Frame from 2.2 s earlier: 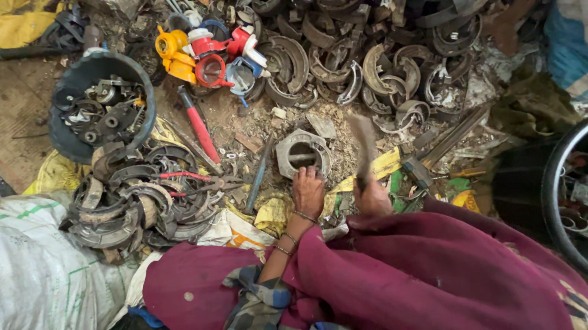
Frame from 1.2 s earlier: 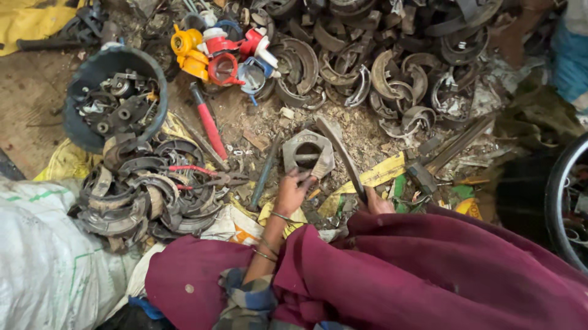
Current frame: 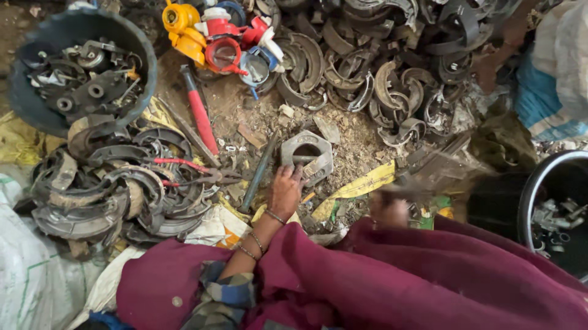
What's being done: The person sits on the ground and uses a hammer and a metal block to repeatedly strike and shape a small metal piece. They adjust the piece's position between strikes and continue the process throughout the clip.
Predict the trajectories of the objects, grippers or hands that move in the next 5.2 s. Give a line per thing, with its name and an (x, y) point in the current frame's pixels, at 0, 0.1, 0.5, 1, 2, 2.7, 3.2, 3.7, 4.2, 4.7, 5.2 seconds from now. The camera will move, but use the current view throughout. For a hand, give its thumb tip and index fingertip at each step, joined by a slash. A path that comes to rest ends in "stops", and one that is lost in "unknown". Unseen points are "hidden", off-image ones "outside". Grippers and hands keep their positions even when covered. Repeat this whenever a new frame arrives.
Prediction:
curved metal chopping blade: (418, 192) (336, 166) (427, 193) (470, 197) (497, 188) (335, 160) (337, 158) (334, 164) (357, 159) (333, 163) (338, 160)
small brake shoe with tan lining: (316, 166) (312, 169) (315, 166) (316, 166) (317, 167) (318, 171) (320, 173) (319, 177) (320, 172) (319, 178) (321, 179)
left hand: (305, 181)/(299, 165) (305, 183)/(300, 168) (304, 183)/(300, 169) (305, 183)/(299, 169) (304, 182)/(301, 167) (306, 182)/(303, 167) (306, 183)/(305, 168) (308, 184)/(305, 170) (307, 186)/(305, 171) (307, 189)/(307, 171) (309, 189)/(310, 171)
right hand: (373, 190)/(371, 192) (362, 194)/(358, 202) (369, 194)/(373, 190) (377, 188)/(381, 186) (386, 181)/(392, 176) (359, 194)/(364, 188) (361, 189)/(367, 184) (358, 193)/(365, 188) (365, 196)/(372, 190) (359, 198)/(365, 191) (359, 196)/(365, 191)

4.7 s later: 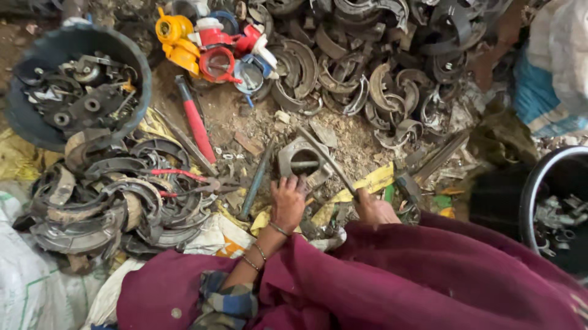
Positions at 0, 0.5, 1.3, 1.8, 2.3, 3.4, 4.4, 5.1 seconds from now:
curved metal chopping blade: (331, 162) (336, 159) (465, 184) (483, 210) (450, 191) (335, 155) (365, 153) (371, 167)
small brake shoe with tan lining: (317, 178) (319, 179) (321, 170) (322, 169) (320, 169) (318, 169) (317, 165) (314, 165)
left hand: (305, 190)/(304, 172) (307, 190)/(308, 172) (304, 188)/(305, 172) (306, 186)/(305, 169) (306, 186)/(304, 168) (304, 185)/(304, 169) (311, 185)/(301, 158) (324, 200)/(310, 171)
right hand: (358, 197)/(364, 190) (358, 195)/(364, 189) (376, 181)/(382, 175) (373, 184)/(380, 181) (365, 181)/(373, 178) (360, 189)/(364, 183) (386, 182)/(392, 173) outside

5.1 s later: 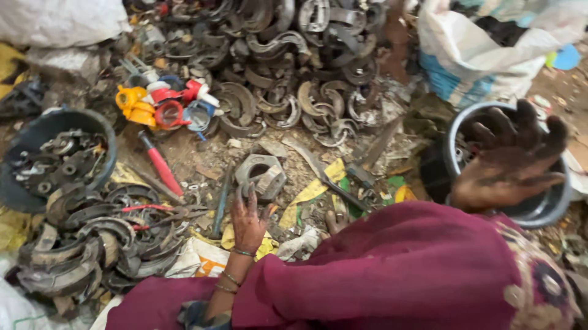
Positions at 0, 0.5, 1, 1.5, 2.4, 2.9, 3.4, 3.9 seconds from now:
left hand: (272, 205)/(251, 183) (308, 244)/(307, 210) (307, 269)/(308, 257) (312, 277)/(310, 272) (302, 253)/(295, 255) (297, 252)/(294, 253) (293, 249)/(294, 248) (268, 209)/(265, 200)
right hand: (561, 175)/(553, 122) outside outside/(521, 252) outside/(583, 310) (542, 232)/(507, 247) (420, 140)/(396, 139) (448, 157)/(429, 159) (373, 177)/(375, 154)

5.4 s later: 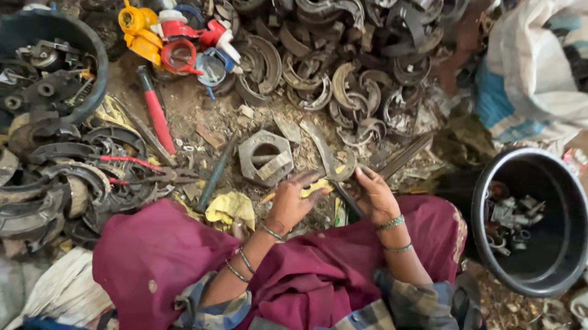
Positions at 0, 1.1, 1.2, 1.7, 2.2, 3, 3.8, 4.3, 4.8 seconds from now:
small brake shoe with tan lining: (274, 166) (274, 166) (274, 166) (274, 166) (274, 166) (274, 166) (274, 166) (274, 166) (286, 173)
small curved grey brake shoe: (343, 169) (325, 181) (325, 181) (329, 183) (335, 184) (336, 181) (338, 184) (332, 182) (360, 159)
left hand: (325, 190)/(318, 173) (317, 179)/(316, 183) (318, 181)/(316, 179) (326, 191)/(327, 178) (327, 199)/(327, 186) (323, 191)/(322, 177) (324, 192)/(324, 185) (325, 188)/(322, 178) (297, 167)/(294, 161)
right hand: (358, 170)/(350, 166) (340, 181)/(331, 185) (339, 183)/(331, 185) (345, 185)/(339, 172) (346, 185)/(340, 170) (347, 186)/(347, 171) (350, 185)/(351, 177) (349, 179)/(337, 175) (351, 168)/(358, 152)

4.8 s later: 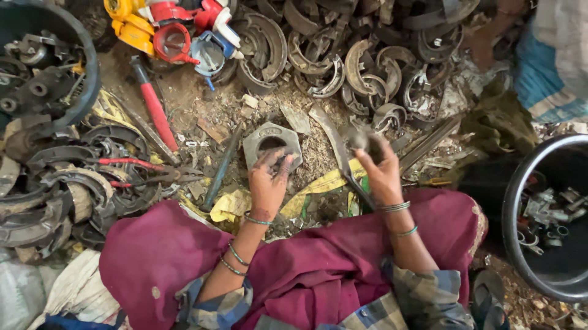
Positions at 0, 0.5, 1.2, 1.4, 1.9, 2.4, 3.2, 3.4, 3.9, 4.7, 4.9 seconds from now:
curved metal chopping blade: (341, 158) (344, 158) (340, 149) (331, 147) (323, 135) (330, 132) (309, 128) (328, 138) (312, 143) (347, 137) (282, 141)
small curved grey brake shoe: (364, 143) (373, 135) (385, 126) stops
left hand: (291, 157)/(288, 150) (263, 144)/(258, 137) (265, 155)/(254, 148) (266, 160)/(256, 151) (278, 171)/(260, 152) (271, 172)/(269, 163) (268, 165)/(267, 167) (273, 165)/(270, 171) (269, 175)/(270, 176) stops
right hand: (353, 155)/(361, 136) (356, 167)/(363, 164) (340, 175)/(352, 171) (341, 169)/(352, 167) (340, 156)/(332, 166) (322, 176)/(332, 156) (312, 176)/(321, 170) (312, 178)/(320, 171) (310, 178)/(315, 174) (319, 177)/(324, 171) (303, 178)/(311, 175)

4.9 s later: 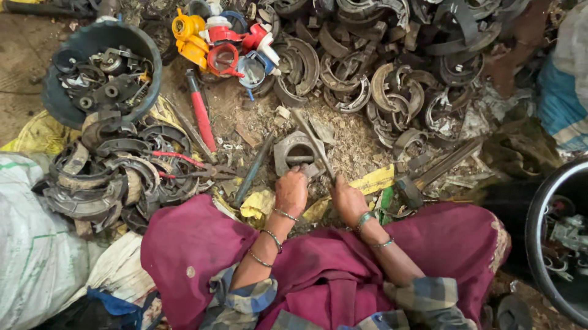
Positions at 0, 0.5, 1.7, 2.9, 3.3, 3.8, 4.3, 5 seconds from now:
curved metal chopping blade: (317, 148) (316, 149) (386, 144) (345, 143) (339, 148) (322, 146) (331, 144) (322, 149)
right hand: (332, 186)/(340, 183) (330, 185)/(339, 184) (352, 178)/(357, 173) (338, 185)/(347, 183) stops

